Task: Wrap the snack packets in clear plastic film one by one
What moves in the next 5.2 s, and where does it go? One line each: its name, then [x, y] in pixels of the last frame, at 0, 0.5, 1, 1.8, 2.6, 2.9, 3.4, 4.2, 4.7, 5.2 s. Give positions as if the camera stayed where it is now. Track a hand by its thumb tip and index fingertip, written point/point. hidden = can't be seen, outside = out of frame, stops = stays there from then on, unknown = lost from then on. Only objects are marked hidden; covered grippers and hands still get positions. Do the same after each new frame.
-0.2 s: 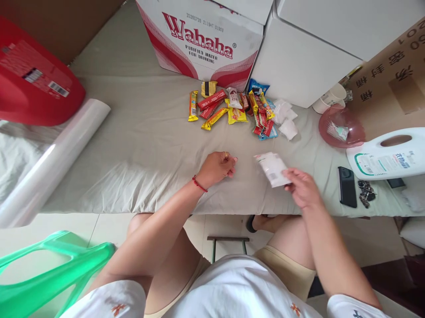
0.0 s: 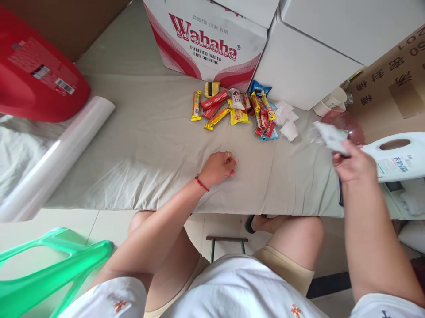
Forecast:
white printed flat packets: [331, 137] [338, 127] stops
small white square pad: [284, 113] [284, 113] [285, 111] [252, 148] [240, 152] [241, 153] [241, 154] [240, 150] [242, 155] [246, 147]
small white square pad: hidden hidden hidden [273, 140] [273, 140] [284, 136] [288, 128] [288, 115] [243, 155] [248, 147]
small white square pad: [290, 131] [290, 131] [290, 131] [290, 131] [290, 131] [290, 131] [291, 125] [290, 114] [243, 156] [247, 148]
left hand: [236, 160]/[235, 167] [235, 162]/[235, 167] [236, 157]/[235, 163] [238, 149]/[233, 153] [233, 152]/[232, 154] [234, 153]/[233, 155] [234, 154]/[233, 156] [230, 154]/[232, 152] [236, 152]/[237, 149] [247, 160]/[247, 159]
right hand: [343, 141]/[343, 145] [292, 137]/[291, 139] [288, 110]/[289, 116] [257, 151]/[258, 153] [280, 146]/[283, 144] [284, 141]/[283, 136] [288, 133]/[291, 128] [283, 113]/[286, 104] [250, 152]/[246, 151] [253, 146]/[253, 149]

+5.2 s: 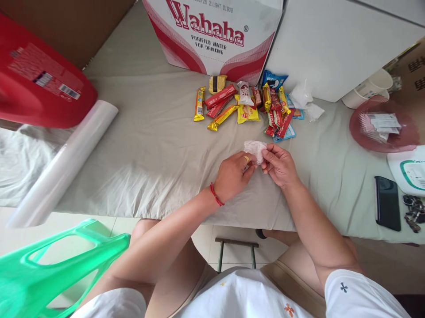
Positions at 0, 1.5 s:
left hand: [256, 166]/[257, 164] [243, 157]/[245, 158]

